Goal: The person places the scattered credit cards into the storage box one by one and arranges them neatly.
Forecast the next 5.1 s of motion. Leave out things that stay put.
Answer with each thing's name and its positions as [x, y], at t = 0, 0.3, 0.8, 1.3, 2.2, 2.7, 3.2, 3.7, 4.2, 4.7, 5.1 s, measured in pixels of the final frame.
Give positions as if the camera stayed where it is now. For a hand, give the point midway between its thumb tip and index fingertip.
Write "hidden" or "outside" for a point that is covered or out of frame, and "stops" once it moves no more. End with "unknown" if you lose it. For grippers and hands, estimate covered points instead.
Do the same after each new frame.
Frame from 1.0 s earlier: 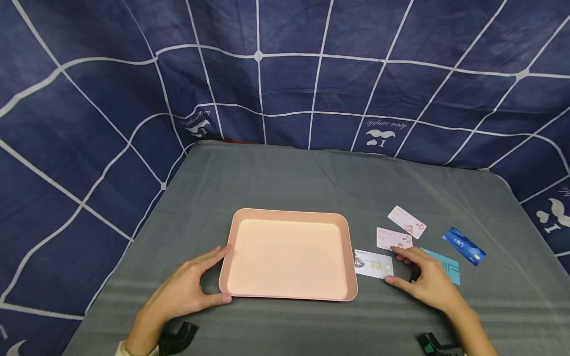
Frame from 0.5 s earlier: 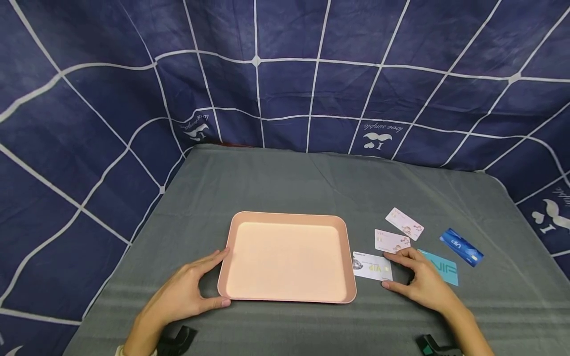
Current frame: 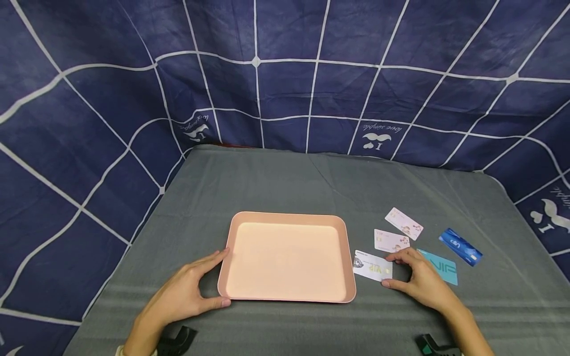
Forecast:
white VIP card: [373, 266] [374, 266] [373, 267] [374, 269] [378, 269] [384, 265] [387, 260] [384, 255] [369, 249] [353, 243] [342, 238]
right hand: [384, 277] [386, 277] [386, 278] [387, 279] [392, 280] [400, 277] [401, 273] [398, 266] [383, 259] [366, 251] [354, 245]

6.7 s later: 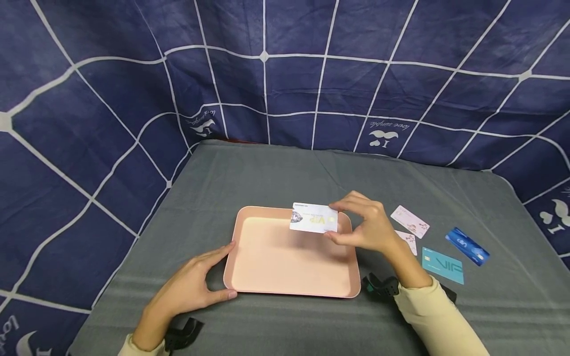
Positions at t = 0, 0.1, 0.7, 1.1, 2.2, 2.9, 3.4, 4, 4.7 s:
white VIP card: [313, 219] [311, 218] [296, 212] [287, 213] [264, 220] [263, 229] stops
right hand: [326, 222] [323, 221] [307, 218] [296, 218] [272, 224] [266, 232] [271, 237] stops

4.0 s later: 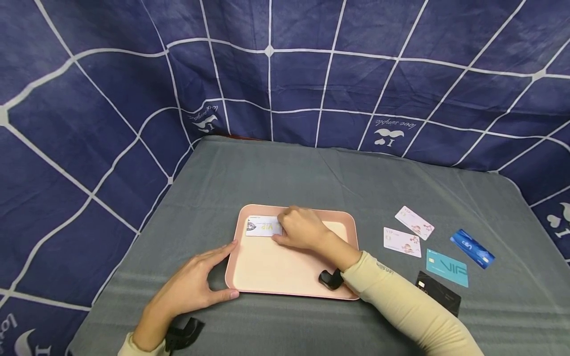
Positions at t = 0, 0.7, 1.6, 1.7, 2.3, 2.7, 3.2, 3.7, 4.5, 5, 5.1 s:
right hand: [276, 236] [276, 238] [280, 239] [284, 241] [301, 229] [328, 224] [359, 235] [386, 243] [415, 265] [426, 288] [428, 291]

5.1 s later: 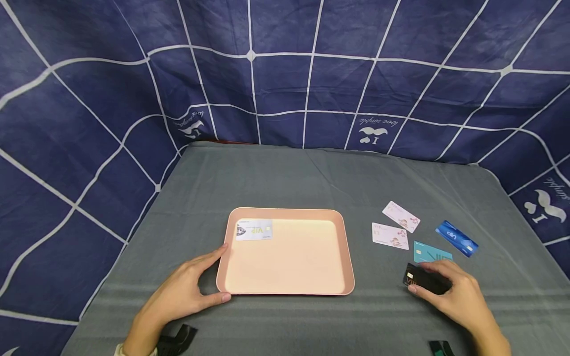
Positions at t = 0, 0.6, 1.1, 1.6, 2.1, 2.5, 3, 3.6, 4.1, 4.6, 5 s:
black VIP card: [427, 280] [426, 283] [426, 283] [427, 283] [428, 284] [426, 284] [422, 276] [414, 259] [407, 245] [395, 237] [381, 231]
right hand: [416, 282] [437, 298] [438, 297] [439, 297] [436, 298] [436, 297] [432, 288] [422, 271] [417, 259] [405, 250] [392, 241]

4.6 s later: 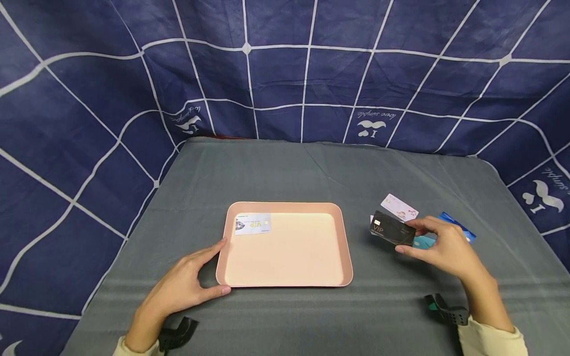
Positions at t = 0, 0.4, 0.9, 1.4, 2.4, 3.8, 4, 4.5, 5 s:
black VIP card: [393, 229] [379, 224] [373, 216] [358, 209] [320, 212] [289, 220] stops
right hand: [403, 242] [390, 234] [382, 227] [367, 219] [329, 217] [295, 225] [294, 228] stops

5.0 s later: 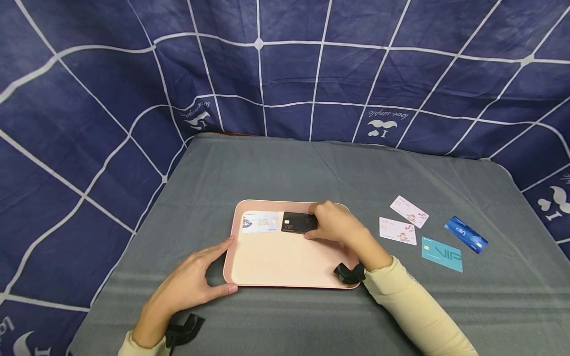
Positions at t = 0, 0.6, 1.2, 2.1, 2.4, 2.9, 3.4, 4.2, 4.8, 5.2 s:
right hand: [305, 231] [305, 229] [304, 228] [327, 217] [339, 215] [365, 216] [380, 225] [407, 233] stops

